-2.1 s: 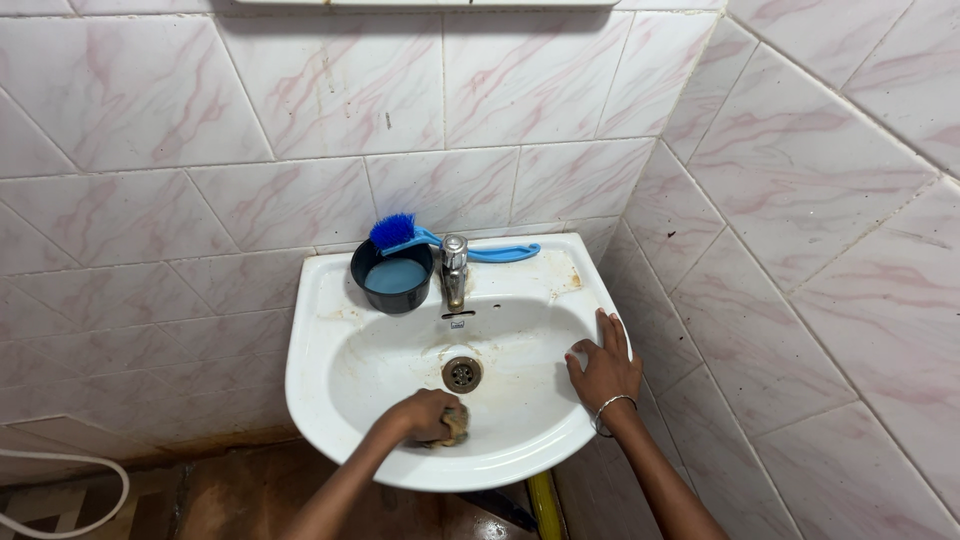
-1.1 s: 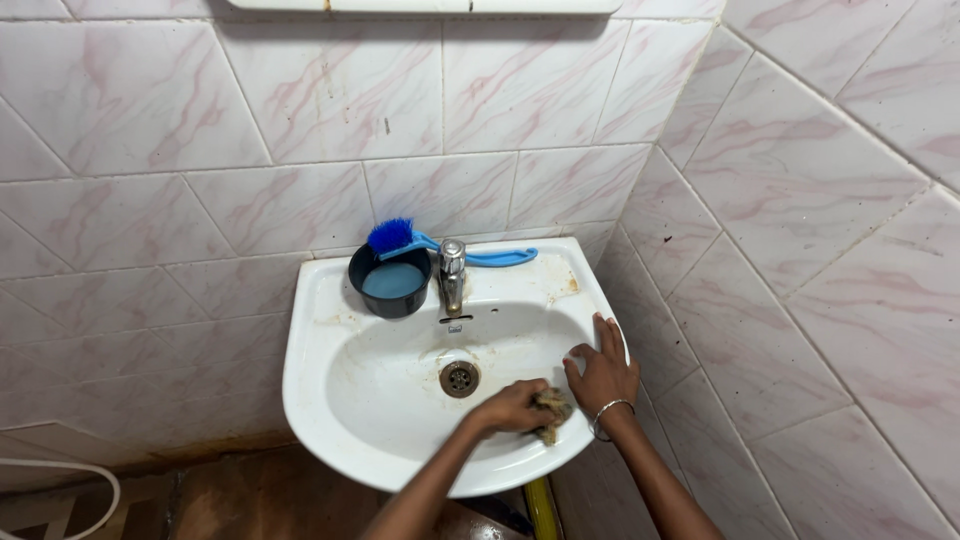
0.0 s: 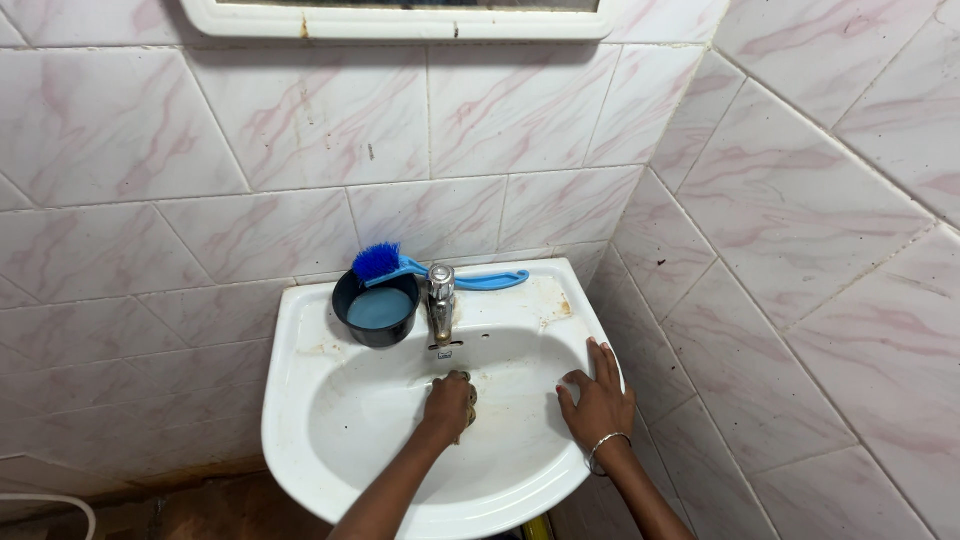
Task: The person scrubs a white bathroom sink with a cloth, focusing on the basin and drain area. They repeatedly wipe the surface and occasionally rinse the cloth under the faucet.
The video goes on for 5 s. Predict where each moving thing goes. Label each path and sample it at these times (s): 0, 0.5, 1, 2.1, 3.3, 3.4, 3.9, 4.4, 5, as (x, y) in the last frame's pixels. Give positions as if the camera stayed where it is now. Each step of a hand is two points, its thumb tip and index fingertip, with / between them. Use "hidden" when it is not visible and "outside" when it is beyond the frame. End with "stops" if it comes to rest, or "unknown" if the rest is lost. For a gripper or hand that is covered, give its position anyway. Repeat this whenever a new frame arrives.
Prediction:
brownish-green cleaning cloth: (466, 399) (468, 397) (468, 399) (500, 452) (368, 397) (363, 393) (484, 390) (411, 420) (513, 451)
left hand: (455, 413)/(460, 395) (460, 404)/(461, 397) (459, 406)/(460, 395) (487, 463)/(503, 437) (377, 435)/(384, 418) (367, 436)/(370, 414) (486, 406)/(489, 389) (414, 450)/(421, 430) (507, 469)/(516, 440)
right hand: (562, 392)/(570, 383) (560, 392)/(569, 384) (562, 393)/(569, 384) (562, 391)/(569, 383) (565, 393)/(573, 385) (565, 393)/(572, 385) (565, 394)/(573, 387) (562, 394)/(573, 379) (556, 392)/(580, 343)

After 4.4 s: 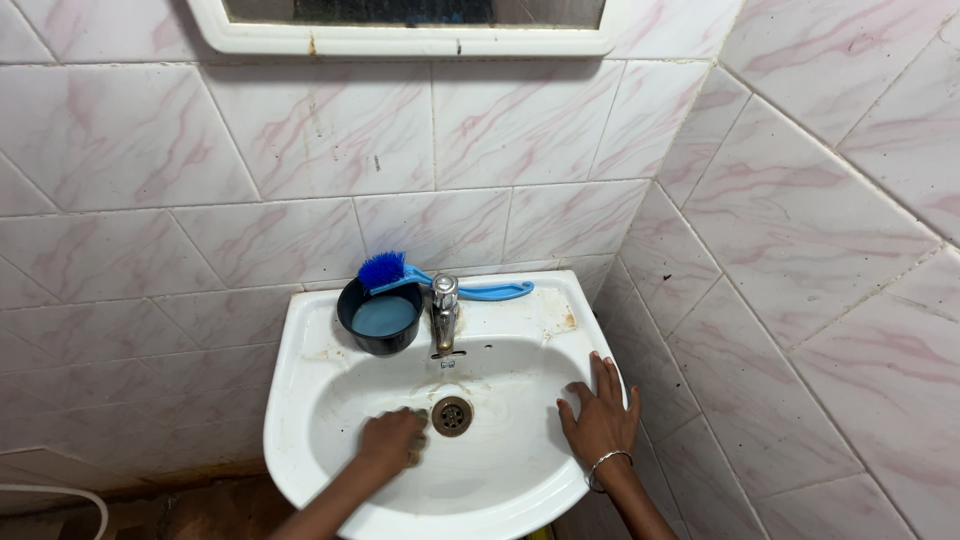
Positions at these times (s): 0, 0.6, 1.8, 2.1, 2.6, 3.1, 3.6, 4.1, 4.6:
brownish-green cleaning cloth: (411, 426) (512, 462) (383, 446) (513, 448) (359, 414) (452, 453) (453, 450) (451, 404) (445, 430)
left hand: (413, 456)/(421, 437) (504, 479)/(515, 450) (376, 457)/(378, 442) (513, 476)/(517, 444) (359, 444)/(364, 433) (451, 461)/(452, 434) (450, 450)/(462, 445) (472, 423)/(459, 389) (443, 448)/(434, 437)
right hand: (561, 405)/(573, 390) (555, 403)/(581, 355) stops

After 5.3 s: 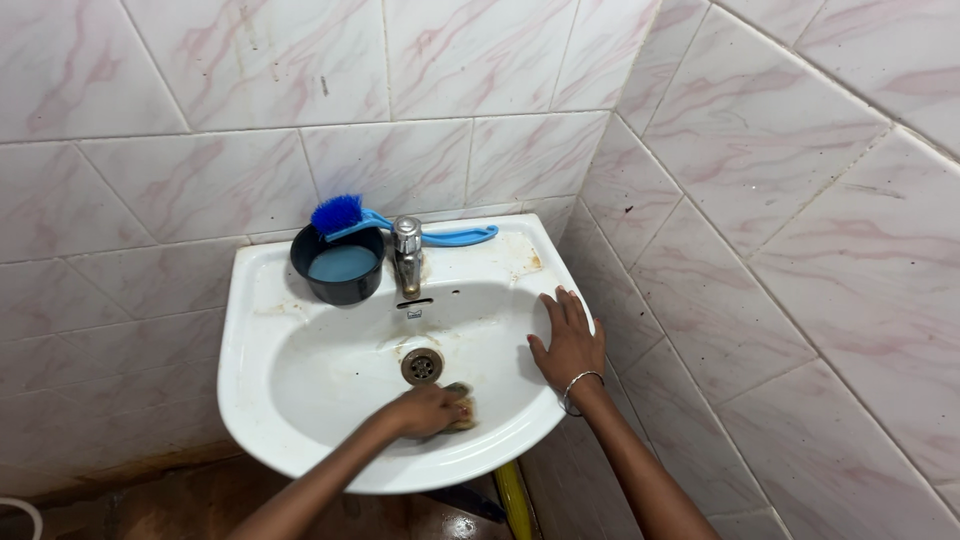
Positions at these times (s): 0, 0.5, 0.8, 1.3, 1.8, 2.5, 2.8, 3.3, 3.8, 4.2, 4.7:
brownish-green cleaning cloth: (461, 408) (476, 387) (418, 409) (377, 349) (514, 363) (456, 337) (433, 369) (498, 355) (457, 398) (464, 350) (411, 380)
left hand: (463, 413)/(461, 400) (506, 401)/(499, 368) (429, 425)/(438, 406) (381, 381)/(386, 376) (507, 387)/(525, 359) (449, 358)/(466, 341) (434, 392)/(450, 383) (503, 387)/(519, 353) (459, 411)/(473, 399) (468, 398)/(492, 349) (423, 410)/(416, 398)

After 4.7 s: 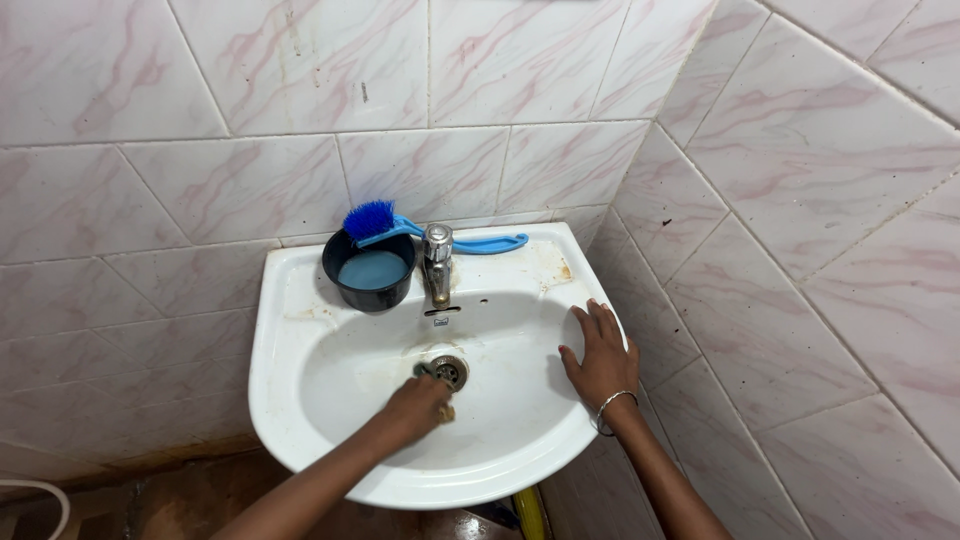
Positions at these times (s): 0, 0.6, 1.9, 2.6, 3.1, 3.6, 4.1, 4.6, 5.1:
brownish-green cleaning cloth: (435, 387) (543, 431) (306, 411) (300, 338) (297, 283) (297, 348) (307, 282) (323, 317) (360, 353)
left hand: (447, 418)/(440, 405) (538, 451)/(561, 416) (302, 439)/(319, 411) (315, 378)/(307, 350) (299, 293)/(306, 269) (293, 371)/(307, 344) (293, 299)/(321, 280) (302, 343)/(339, 319) (355, 374)/(374, 370)
right hand: (564, 351)/(579, 307) (565, 353)/(580, 309) (565, 354)/(579, 311) (564, 355)/(574, 324) (565, 355)/(572, 335) stops

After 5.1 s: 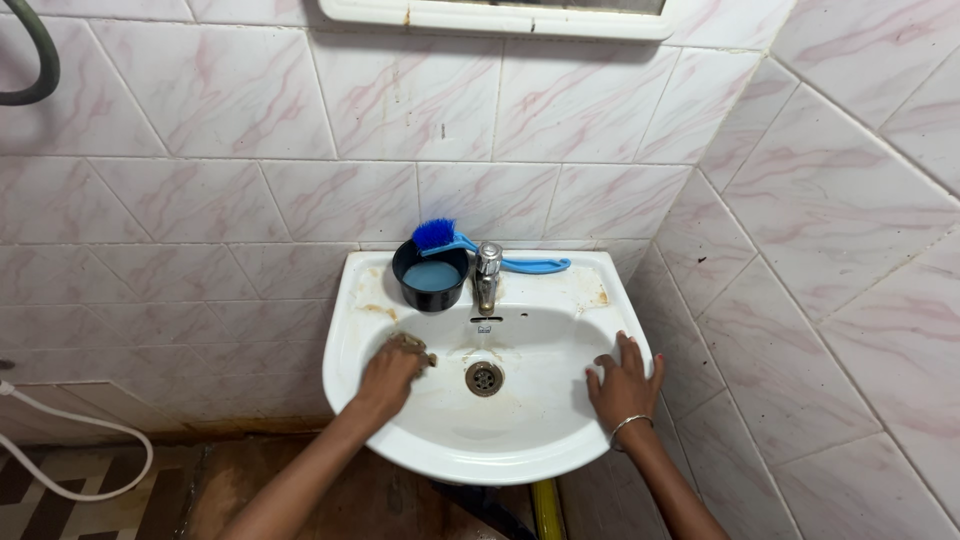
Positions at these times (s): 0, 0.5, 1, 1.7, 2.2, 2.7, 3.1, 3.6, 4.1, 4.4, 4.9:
brownish-green cleaning cloth: (408, 351) (493, 378) (478, 389) (354, 304) (378, 341) (483, 417) (399, 348) (562, 341) (396, 377) (497, 414) (411, 417)
left hand: (402, 369)/(418, 368) (489, 382)/(501, 347) (409, 367)/(402, 344) (359, 321)/(335, 294) (367, 323)/(355, 301) (378, 330)/(358, 301) (375, 328)/(359, 301) (386, 342)/(364, 303) (385, 343)/(364, 302) (386, 340)/(367, 301) (389, 338)/(372, 293)
right hand: (590, 374)/(597, 364) (492, 400)/(496, 332) (477, 394)/(484, 359) (361, 325)/(345, 289) (388, 368)/(379, 326) (502, 435)/(477, 421) (391, 357)/(410, 335) (552, 339)/(582, 343) (394, 388)/(395, 380) (497, 427)/(500, 414) (418, 433)/(411, 423)

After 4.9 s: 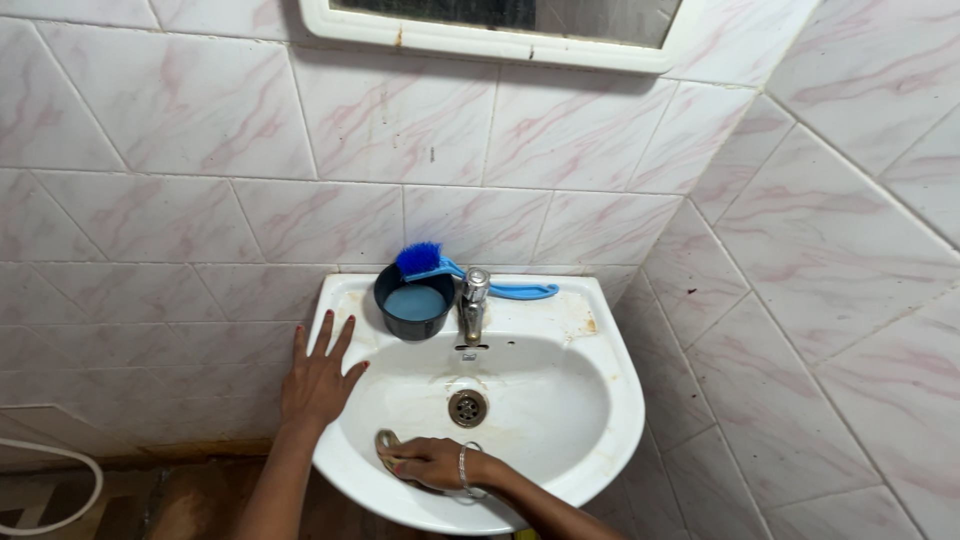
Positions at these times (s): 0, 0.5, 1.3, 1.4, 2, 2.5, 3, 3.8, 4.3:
brownish-green cleaning cloth: (390, 450) (536, 431) (407, 444) (388, 446) (401, 455) (413, 462) (419, 467) (586, 364) (582, 425)
right hand: (397, 470)/(389, 456) (536, 450)/(539, 436) (442, 449)/(459, 478) (374, 429)/(385, 466) (469, 456)/(485, 473) (389, 466)/(400, 468) (394, 469)/(402, 473) (582, 378)/(578, 350) (567, 441)/(575, 432)

